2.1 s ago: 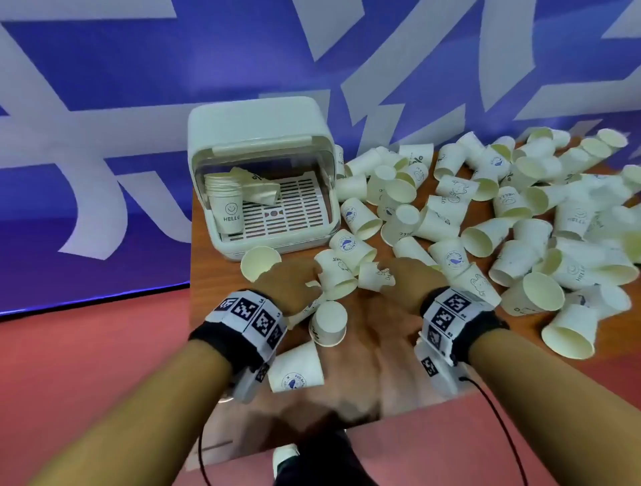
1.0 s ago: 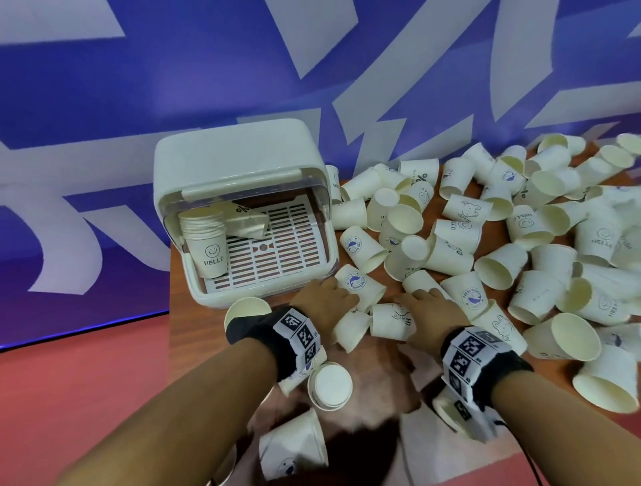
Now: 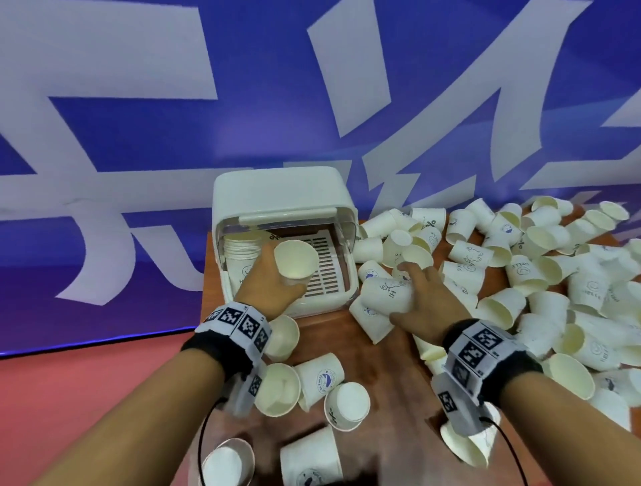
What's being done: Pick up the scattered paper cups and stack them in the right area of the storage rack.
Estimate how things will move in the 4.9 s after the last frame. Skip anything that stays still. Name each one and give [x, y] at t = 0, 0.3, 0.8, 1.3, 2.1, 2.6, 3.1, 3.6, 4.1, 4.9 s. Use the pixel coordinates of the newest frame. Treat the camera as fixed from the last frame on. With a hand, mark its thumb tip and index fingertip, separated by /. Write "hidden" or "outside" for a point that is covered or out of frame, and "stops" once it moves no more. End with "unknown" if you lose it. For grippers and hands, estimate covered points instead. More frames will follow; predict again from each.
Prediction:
white paper cup: [296, 263] [290, 265] [335, 266] [338, 273] hidden hidden hidden hidden hidden hidden
white paper cup with cartoon print: [387, 296] [367, 275] [387, 264] [381, 261] [333, 269] [336, 273] [336, 273] [336, 273] [336, 273] hidden
white paper cup: [281, 338] [281, 338] [281, 338] [281, 338] [281, 338] [286, 333] [284, 334] [287, 330] [323, 268] [343, 260]
white paper cup with percent sign: [348, 406] [348, 406] [348, 406] [348, 406] [348, 406] [348, 406] [341, 409] [359, 399] [390, 319] [410, 262]
left hand: [307, 285]/[284, 243] [301, 286]/[282, 246] [341, 287]/[322, 252] [348, 294]/[327, 254] [313, 304]/[299, 264] [301, 333]/[290, 294] [293, 357]/[287, 310] [292, 351]/[289, 305] [333, 284]/[330, 243] [350, 272]/[344, 238]
right hand: [389, 316]/[398, 265] [364, 290]/[376, 250] [387, 272]/[393, 234] [379, 271]/[382, 232] [341, 290]/[336, 248] [354, 348]/[345, 325] [343, 427]/[328, 379] [363, 413]/[353, 374] [395, 333]/[393, 292] [408, 287]/[420, 245]

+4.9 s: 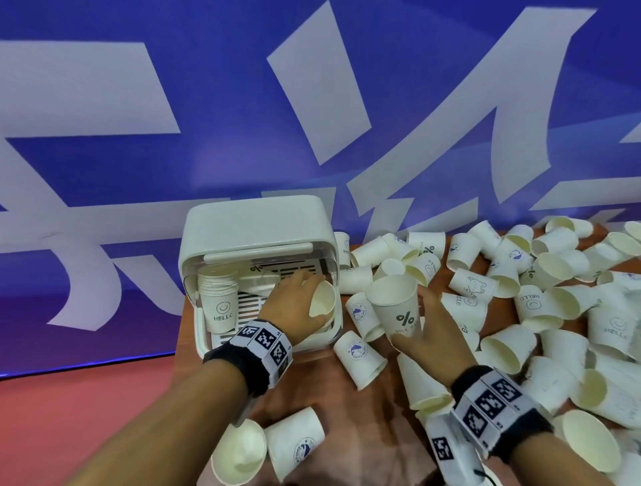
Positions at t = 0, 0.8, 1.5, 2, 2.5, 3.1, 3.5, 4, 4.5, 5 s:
white paper cup: [322, 300] [321, 313] [308, 318] hidden hidden hidden hidden hidden hidden hidden
white paper cup with percent sign: [395, 306] [386, 304] [325, 298] [316, 309] [316, 309] [316, 309] [316, 309] [316, 309] hidden hidden
white paper cup: [239, 453] [239, 453] [239, 453] [239, 453] [241, 452] [255, 423] [258, 384] [301, 302] [315, 294] [317, 304]
white paper cup with blue logo: [294, 442] [294, 442] [294, 442] [294, 442] [284, 453] [315, 425] [334, 400] [368, 345] [388, 330] [393, 329]
left hand: [329, 314]/[325, 275] [328, 343]/[326, 281] [303, 343]/[286, 288] [265, 382]/[256, 322] [218, 478]/[238, 448] [235, 443]/[244, 431] [253, 386]/[259, 373] [292, 313]/[297, 305] [316, 309]/[319, 302] [314, 319]/[320, 313]
right hand: [391, 336]/[403, 289] [374, 329]/[394, 272] [317, 325]/[331, 275] [334, 344]/[334, 307] [297, 471]/[268, 453] [322, 438]/[300, 409] [348, 409]/[343, 401] [379, 356]/[377, 352] [401, 346]/[402, 343] [409, 348]/[409, 343]

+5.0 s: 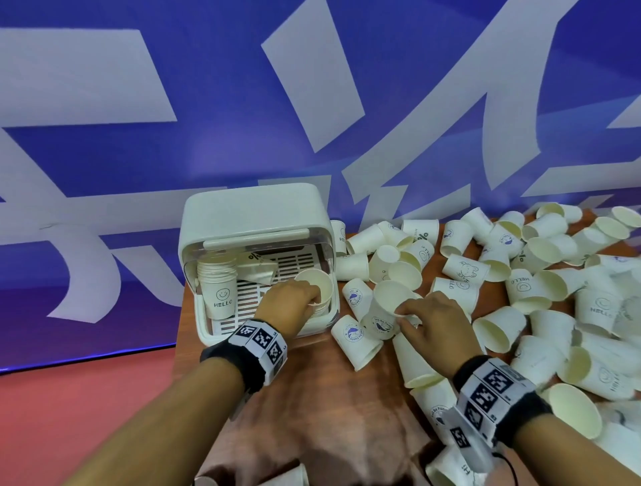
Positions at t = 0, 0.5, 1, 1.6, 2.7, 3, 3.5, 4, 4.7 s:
white paper cup with blue logo: [388, 310] [367, 285] [313, 279] [312, 297] [312, 297] [312, 297] [312, 297] hidden hidden
white paper cup with blue logo: [287, 477] [287, 477] [287, 477] [287, 477] [297, 480] [307, 394] [296, 290] [309, 273] [316, 288]
white paper cup with blue logo: [357, 342] [357, 342] [357, 342] [357, 342] [353, 340] [359, 339] [368, 343] [373, 335] [380, 329]
left hand: [312, 302]/[317, 297] [297, 307]/[304, 281] [253, 318]/[260, 288] [282, 395]/[294, 379] [294, 456]/[303, 457] [299, 389]/[305, 383] [284, 304]/[292, 294] [306, 293]/[312, 289] [311, 301]/[320, 298]
right hand: [403, 327]/[403, 322] [380, 297]/[379, 294] [327, 291]/[327, 289] [354, 317]/[348, 314] [364, 349]/[370, 362] [377, 345]/[381, 349] [386, 346]/[388, 346] [393, 339]/[392, 339] [399, 332]/[398, 333]

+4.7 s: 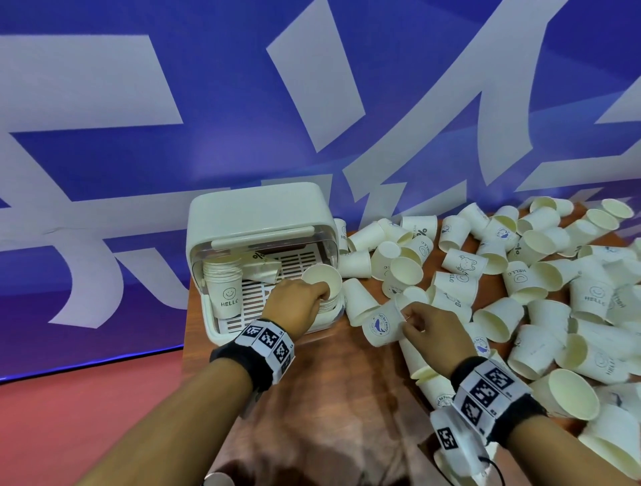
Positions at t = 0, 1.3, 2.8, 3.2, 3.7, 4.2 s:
white paper cup with blue logo: [322, 284] [312, 294] hidden hidden hidden hidden
white paper cup with blue logo: [386, 322] [324, 270] [322, 287] stops
white paper cup with percent sign: [218, 480] [218, 480] outside outside [407, 467] [409, 411]
left hand: [318, 296]/[326, 293] [272, 314]/[278, 287] outside/[233, 471] outside/[245, 476] [394, 460]/[371, 429] [396, 424]/[374, 374]
right hand: [404, 324]/[404, 325] [336, 281]/[332, 276] [372, 396]/[366, 393] [424, 415]/[413, 410] [481, 483]/[447, 432] [472, 483]/[449, 421]

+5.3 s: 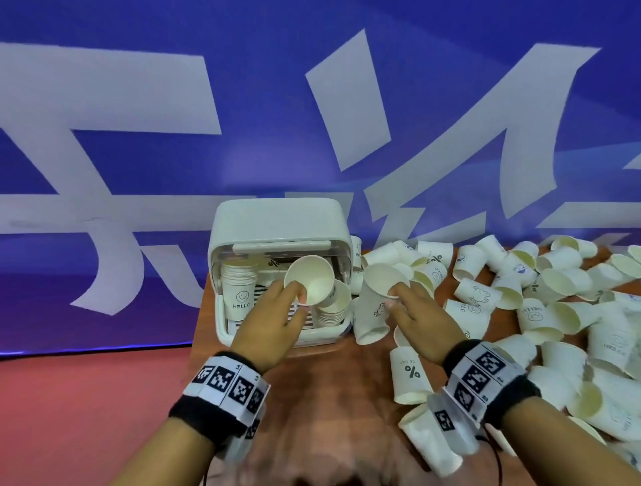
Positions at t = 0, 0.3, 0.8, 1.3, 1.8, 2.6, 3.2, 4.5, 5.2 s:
white paper cup with percent sign: [309, 282] [319, 279] [333, 273] [335, 290] [333, 294] [327, 297] hidden hidden hidden
white paper cup with cartoon print: [379, 294] [388, 287] [396, 284] [395, 286] [396, 290] [345, 271] [331, 293] [339, 294] [339, 294]
white paper cup with percent sign: [410, 375] [410, 375] [410, 375] [410, 375] [410, 375] [410, 375] [410, 375] [410, 375] [453, 382]
left hand: [305, 308]/[304, 300] [318, 298]/[314, 300] [325, 293]/[332, 293] [314, 321]/[329, 311] [321, 316]/[334, 289] [310, 303]/[313, 270] [314, 300]/[321, 265] [421, 363]/[449, 349] [439, 371]/[467, 353]
right hand: [388, 302]/[388, 304] [392, 293]/[386, 288] [403, 291]/[399, 284] [402, 300]/[398, 290] [405, 298]/[397, 290] [363, 285]/[352, 271] [360, 302]/[343, 288] [519, 349]/[494, 334] [507, 364]/[482, 342]

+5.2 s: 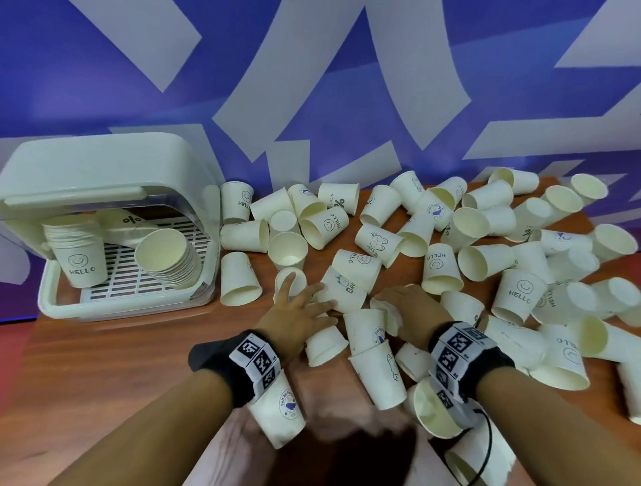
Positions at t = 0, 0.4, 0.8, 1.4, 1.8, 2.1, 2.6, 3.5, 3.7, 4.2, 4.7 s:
white paper cup with percent sign: [325, 344] [329, 340] [335, 306] [260, 260] [146, 263] [113, 254] [136, 243] [168, 255] [162, 256] [162, 256] hidden
white paper cup: [387, 315] [384, 310] [382, 298] [343, 256] [244, 250] [204, 241] [208, 233] [171, 221] [137, 218] [136, 239] [148, 251]
left hand: [303, 334]/[340, 312] [298, 370]/[325, 328] [333, 334]/[335, 277] [265, 284]/[242, 222] [136, 294]/[129, 226] [104, 281]/[82, 220] [126, 271]/[110, 207] [150, 292]/[138, 216] [130, 295]/[116, 220] [117, 284]/[107, 228] [122, 282]/[119, 232]
right hand: [390, 321]/[371, 297] [399, 320]/[370, 286] [387, 306]/[377, 280] [343, 275]/[352, 218] [237, 269]/[255, 217] [194, 266]/[226, 218] [199, 261]/[231, 213] [169, 244]/[197, 191] [138, 240]/[162, 187] [125, 258]/[155, 204] [149, 277]/[175, 222]

